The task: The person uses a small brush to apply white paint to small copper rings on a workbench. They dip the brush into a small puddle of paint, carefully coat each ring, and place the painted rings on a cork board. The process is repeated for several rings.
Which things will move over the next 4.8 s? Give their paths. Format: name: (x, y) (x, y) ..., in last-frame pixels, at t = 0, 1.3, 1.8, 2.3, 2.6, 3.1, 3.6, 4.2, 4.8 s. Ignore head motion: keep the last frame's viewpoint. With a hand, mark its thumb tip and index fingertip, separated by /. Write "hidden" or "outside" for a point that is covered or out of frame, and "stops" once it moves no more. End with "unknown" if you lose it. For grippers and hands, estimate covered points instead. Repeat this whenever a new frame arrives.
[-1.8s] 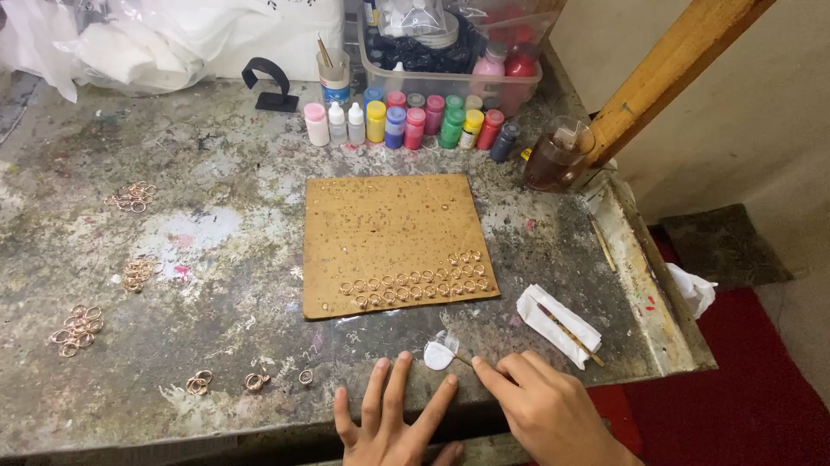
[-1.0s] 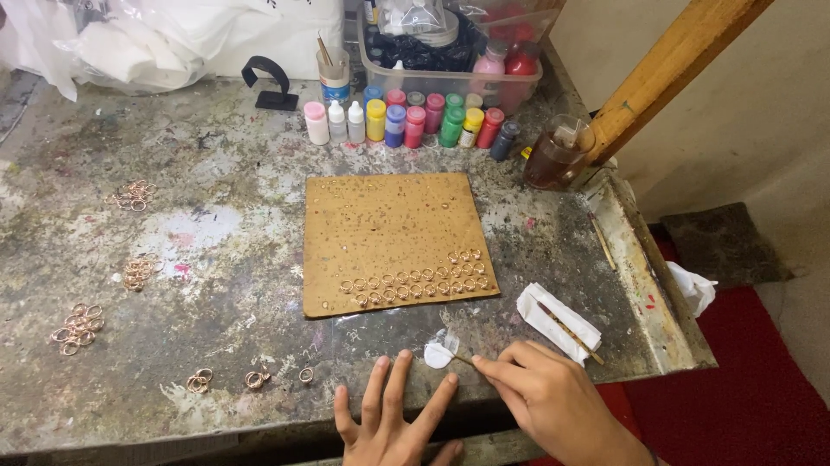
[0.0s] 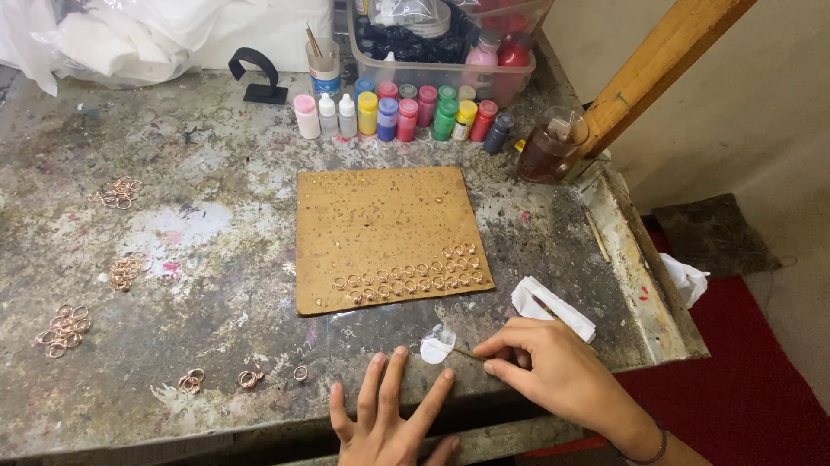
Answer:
thin wooden stick: (472, 356) (475, 368) (533, 345) (590, 360) (587, 364) (592, 371) (641, 403) (494, 363) (478, 356)
left hand: (464, 426)/(447, 370) (462, 429)/(447, 371) (462, 440)/(449, 381) (586, 454)/(562, 369) (602, 437)/(581, 350) (587, 422)/(579, 343) (587, 434)/(580, 346) (446, 439)/(429, 386) (441, 433)/(426, 376)
right hand: (486, 368)/(477, 359) (487, 375)/(476, 365) (554, 375)/(544, 356) (603, 380)/(597, 367) (599, 383)/(592, 364) (610, 392)/(601, 374) (674, 425)/(661, 419) (516, 378)/(504, 368) (487, 365)/(489, 364)

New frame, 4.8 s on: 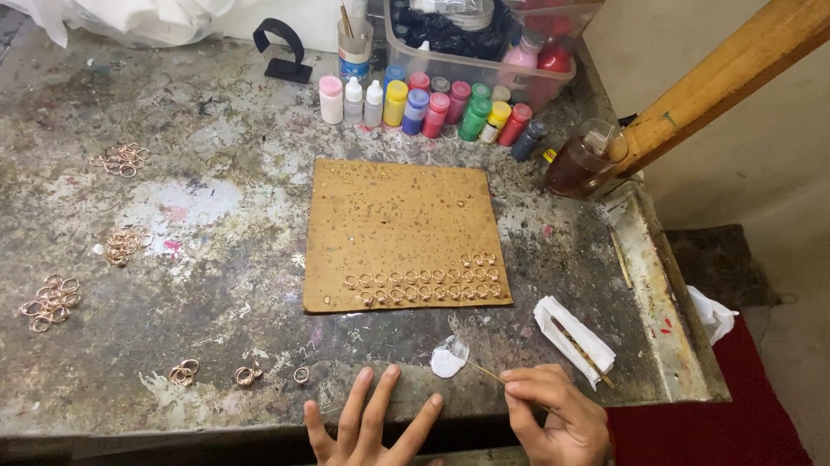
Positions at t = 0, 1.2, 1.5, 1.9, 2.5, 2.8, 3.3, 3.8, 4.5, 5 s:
right hand: (505, 388)/(508, 388) (490, 386)/(496, 392) (495, 387)/(498, 392) (487, 381)/(492, 387) (497, 392)/(500, 399) (505, 391)/(508, 398) (497, 393)/(500, 401) (490, 388)/(492, 396) (487, 384)/(491, 388) (503, 384)/(506, 393)

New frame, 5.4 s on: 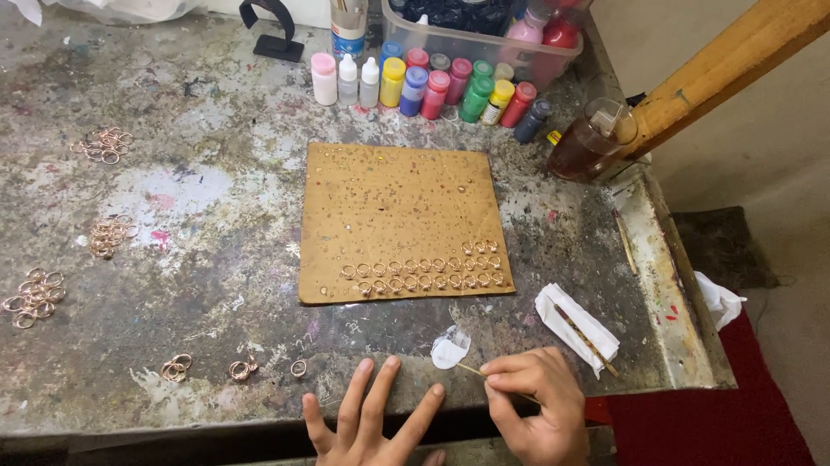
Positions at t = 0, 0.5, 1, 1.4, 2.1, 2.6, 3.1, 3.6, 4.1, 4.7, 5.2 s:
thin wooden stick: (485, 375) (496, 369) (496, 371) (486, 377) (502, 377) (497, 382) (491, 382) (488, 377) (488, 375) (495, 374) (498, 369)
right hand: (486, 380)/(492, 386) (503, 374)/(507, 381) (504, 376)/(506, 380) (494, 380)/(498, 386) (513, 381)/(516, 392) (507, 385)/(510, 395) (499, 386)/(502, 397) (496, 384)/(500, 391) (492, 382)/(496, 390) (506, 380)/(509, 388) (503, 375)/(504, 380)

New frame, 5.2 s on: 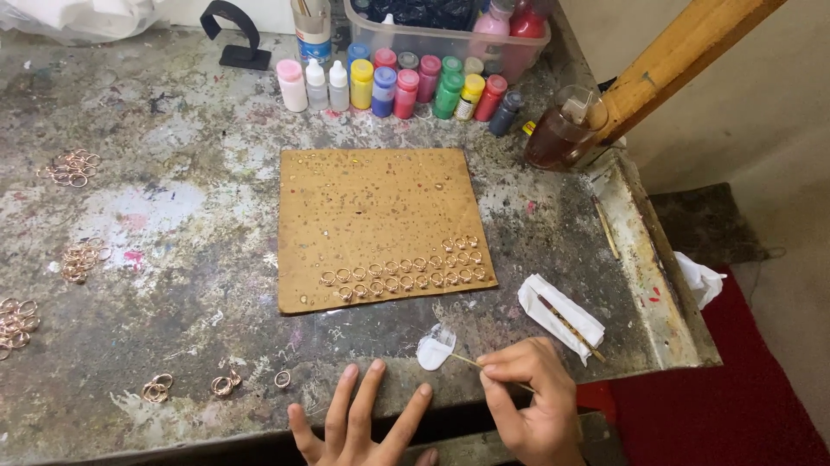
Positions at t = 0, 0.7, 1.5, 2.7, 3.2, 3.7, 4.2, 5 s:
thin wooden stick: (481, 366) (480, 374) (485, 377) (618, 376) (605, 376) (666, 400) (653, 372) (634, 332)
small paintbrush: (571, 328) (571, 328) (571, 328) (571, 328) (571, 328) (571, 328) (562, 320) (635, 336)
left hand: (438, 448)/(424, 384) (440, 445)/(426, 384) (441, 450)/(427, 384) outside/(545, 403) (629, 449)/(597, 352) (605, 432)/(591, 353) (595, 446)/(588, 356) (603, 431)/(606, 378)
right hand: (486, 372)/(488, 377) (489, 381)/(493, 388) (500, 383)/(502, 391) (630, 387)/(632, 386) (619, 389)/(612, 381) (685, 413)/(672, 403) (589, 337)/(588, 333) (652, 364)/(628, 338)

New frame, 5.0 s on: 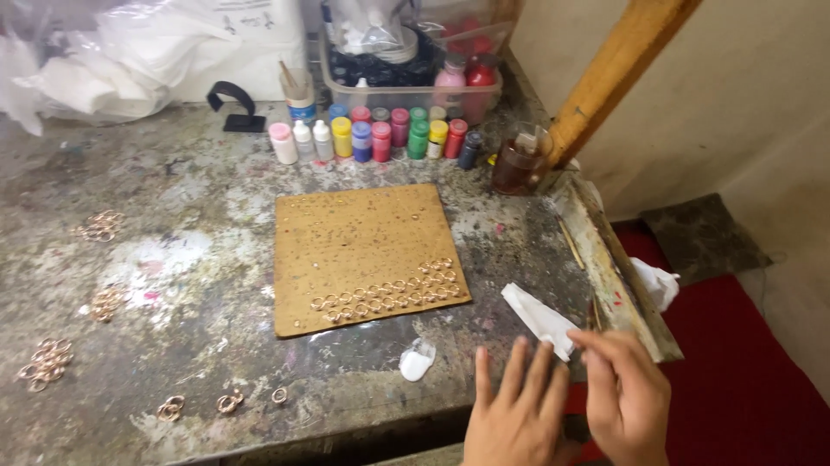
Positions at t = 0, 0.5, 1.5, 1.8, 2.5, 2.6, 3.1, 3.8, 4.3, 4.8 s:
small paintbrush: (591, 331) (511, 385) (486, 379) (485, 386) (484, 379) (484, 380) (562, 391) (482, 379) (494, 378) (566, 399)
small copper ring: (279, 395) (279, 395) (352, 451) (353, 445) stops
left hand: (565, 418)/(563, 370) (318, 458)/(303, 451) outside/(356, 457) (355, 448)/(353, 451) stops
right hand: (594, 349)/(574, 330) (502, 390)/(490, 376) (464, 373)/(463, 375) (458, 379)/(458, 380) (458, 372)/(457, 373) (458, 372)/(457, 372) (533, 382)/(527, 370) (448, 374)/(447, 373) (467, 371)/(468, 370) (524, 381)/(532, 378)

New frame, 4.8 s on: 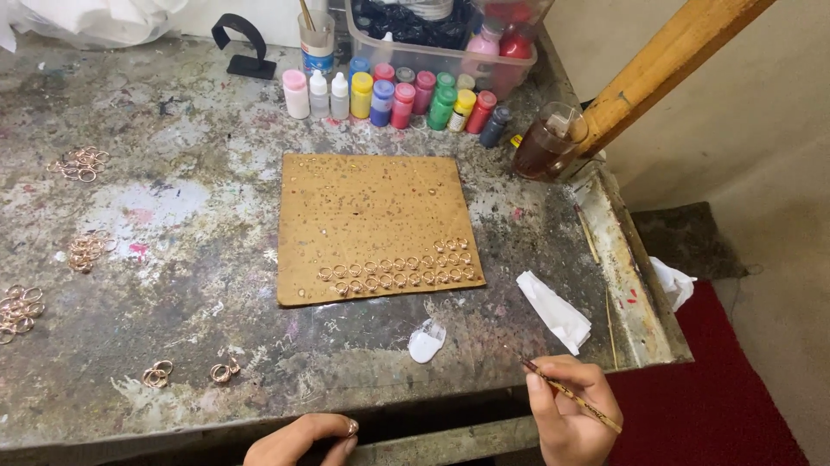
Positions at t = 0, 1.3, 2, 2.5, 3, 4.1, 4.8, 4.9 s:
small paintbrush: (571, 396) (619, 419) (482, 362) (485, 365) (485, 369) (497, 370) (435, 434) (429, 435)
small copper ring: (353, 427) (344, 432) (338, 428) (341, 427) (343, 419) (347, 411) (358, 416) (357, 415)
right hand: (536, 376)/(545, 374) (589, 388)/(593, 387) (464, 353)/(462, 354) (465, 355)/(464, 356) (469, 360)/(468, 363) (480, 365)/(482, 361) (401, 426)/(410, 427) (397, 429)/(408, 428)

